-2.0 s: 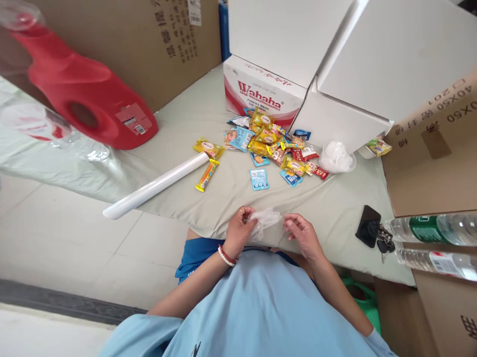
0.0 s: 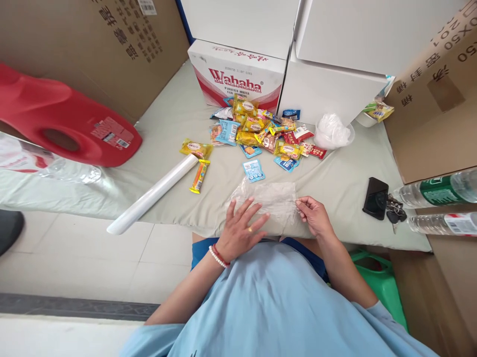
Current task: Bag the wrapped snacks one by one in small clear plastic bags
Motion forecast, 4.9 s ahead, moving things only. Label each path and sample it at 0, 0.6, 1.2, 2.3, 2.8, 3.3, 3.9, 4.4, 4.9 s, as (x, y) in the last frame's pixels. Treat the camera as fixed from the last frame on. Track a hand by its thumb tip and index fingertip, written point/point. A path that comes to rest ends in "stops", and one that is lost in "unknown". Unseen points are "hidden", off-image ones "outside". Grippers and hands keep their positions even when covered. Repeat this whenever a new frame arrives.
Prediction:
clear plastic bag: (268, 201) (276, 199) (276, 201) (247, 198) (255, 195) (260, 202) (257, 211) (266, 207) (264, 202)
left hand: (260, 226)/(262, 215) (266, 214)/(265, 204) (260, 211)/(257, 220) (217, 187)/(221, 195) (225, 193)/(218, 185) (236, 207)/(241, 207) (223, 231)/(231, 221) (249, 210)/(251, 195) (243, 214)/(245, 196)
right hand: (295, 202)/(297, 204) (303, 205)/(303, 207) (301, 198)/(302, 200) (283, 198)/(284, 202) (288, 196)/(287, 203) (291, 196)/(293, 201) (299, 188)/(297, 188) (292, 208)/(295, 207) (297, 171)/(294, 162)

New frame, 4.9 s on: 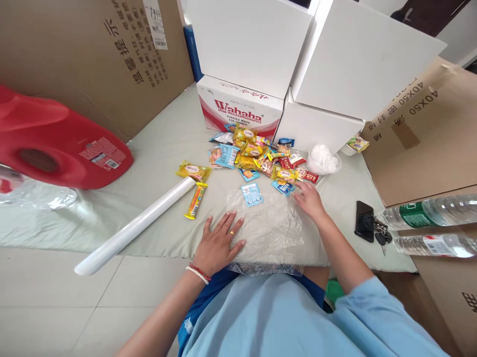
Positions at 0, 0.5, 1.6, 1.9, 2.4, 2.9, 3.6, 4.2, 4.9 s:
yellow wrapped snack: (285, 175) (285, 197) (262, 229) (262, 229) (262, 229) (253, 231) (253, 225) (260, 227) (252, 228)
small light blue snack packet: (252, 194) (252, 194) (252, 194) (251, 196) (267, 220) (262, 233) (263, 234) (273, 222) (261, 229)
right hand: (295, 194)/(292, 186) (287, 192)/(285, 199) (260, 203)/(259, 203) (251, 182)/(253, 182) (260, 208)/(262, 208) (260, 238)/(255, 226) (258, 236)/(255, 217) (278, 214)/(265, 212) (259, 240)/(252, 222)

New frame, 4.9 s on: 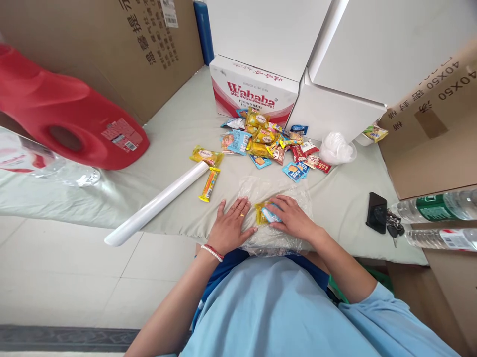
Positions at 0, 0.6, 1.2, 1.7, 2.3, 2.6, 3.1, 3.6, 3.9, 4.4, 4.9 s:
clear plastic bag: (274, 216) (274, 216) (274, 216) (279, 207) (279, 199) (278, 201) (275, 213) (279, 214) (291, 209) (285, 209) (272, 208)
yellow wrapped snack: (263, 213) (266, 213) (271, 212) (283, 213) (282, 213) (288, 211) hidden hidden hidden (285, 212) (288, 211)
small light blue snack packet: (271, 214) (269, 214) (275, 212) (278, 212) (278, 212) (281, 211) (272, 211) (269, 212) (279, 206) (271, 207) (268, 208)
left hand: (255, 227)/(253, 203) (255, 226)/(253, 202) (231, 243)/(255, 226) (243, 226)/(241, 228) (255, 210)/(264, 203) (276, 213)/(281, 209) (264, 216)/(267, 220) (259, 208)/(255, 208) (281, 209)/(284, 210) (279, 223)/(286, 208) (264, 211)/(263, 205)
right hand: (270, 224)/(264, 207) (271, 220)/(264, 203) (279, 236)/(276, 206) (309, 231)/(304, 229) (289, 187)/(286, 177) (274, 188)/(272, 185) (279, 220)/(269, 218) (275, 221)/(266, 223) (282, 226)/(271, 226) (303, 213)/(302, 213) (278, 205)/(275, 207)

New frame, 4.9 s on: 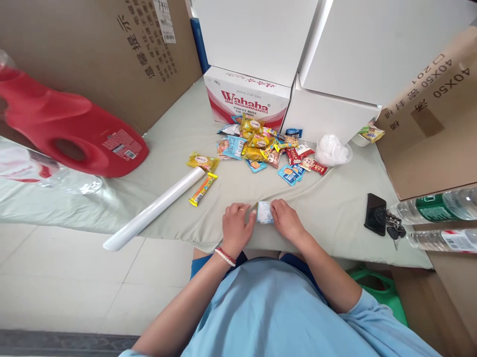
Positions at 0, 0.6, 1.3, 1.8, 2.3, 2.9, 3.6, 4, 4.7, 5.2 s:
clear plastic bag: (265, 212) (288, 215) hidden hidden (374, 124) (378, 126) stops
yellow wrapped snack: (283, 215) (287, 215) hidden hidden (374, 124) (378, 126) stops
clear plastic bag: hidden hidden hidden hidden hidden (356, 159) (281, 240) (284, 251) (282, 223) (280, 231)
left hand: (258, 215)/(258, 210) (296, 247)/(300, 248) (246, 219)/(251, 211) unknown
right hand: (273, 209)/(270, 211) (297, 221)/(293, 213) unknown

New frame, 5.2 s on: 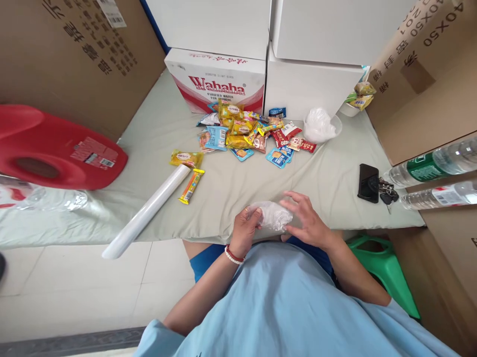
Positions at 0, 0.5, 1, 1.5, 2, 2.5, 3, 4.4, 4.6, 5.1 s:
clear plastic bag: (271, 215) (273, 212) (277, 209) (278, 222) (275, 205) (264, 197) (265, 203) (255, 204) (259, 199) (268, 201)
left hand: (262, 209)/(261, 214) (252, 206)/(253, 209) (263, 216)/(258, 208) (257, 218)/(252, 207) (282, 219)/(281, 221) (233, 199)/(234, 199) (248, 206)/(251, 204) (233, 207)/(236, 191) (228, 210)/(233, 191) (223, 217)/(233, 199)
right hand: (283, 224)/(278, 208) (291, 208)/(287, 211) (298, 203)/(294, 203) (294, 206)/(294, 209) (290, 209)/(291, 205) (304, 203)/(304, 204) (256, 208)/(256, 205) (273, 202)/(265, 188) (288, 215)/(276, 200) (288, 213)/(279, 204)

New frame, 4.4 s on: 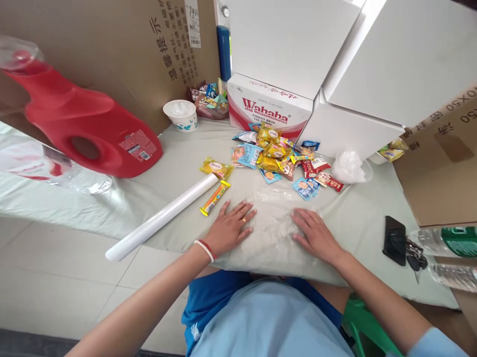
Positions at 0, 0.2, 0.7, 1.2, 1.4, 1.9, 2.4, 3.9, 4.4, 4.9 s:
clear plastic bag: (272, 230) (276, 225) (287, 230) stops
white paper bowl: (181, 115) (181, 115) (181, 115) (181, 115) (183, 116) (221, 130) (262, 212) (261, 217) stops
crumpled wad of plastic bags: (180, 109) (180, 109) (180, 109) (180, 109) (181, 110) (219, 124) (258, 213) (341, 164) (354, 161) (345, 165)
left hand: (252, 229)/(259, 212) (247, 232)/(257, 213) (239, 238)/(252, 220) (239, 220)/(249, 206) (212, 130)/(206, 128) (222, 143)/(224, 144) (246, 230)/(258, 226) (220, 248)/(227, 239) (222, 247)/(234, 236) (220, 254)/(228, 245)
right hand: (295, 236)/(290, 217) (306, 254)/(298, 233) (307, 252)/(300, 239) (309, 254)/(300, 241) (310, 253)/(302, 236) (329, 241)/(321, 219) (266, 224)/(255, 206) (338, 170)/(345, 162) (349, 163)/(356, 152) (350, 161)/(358, 158)

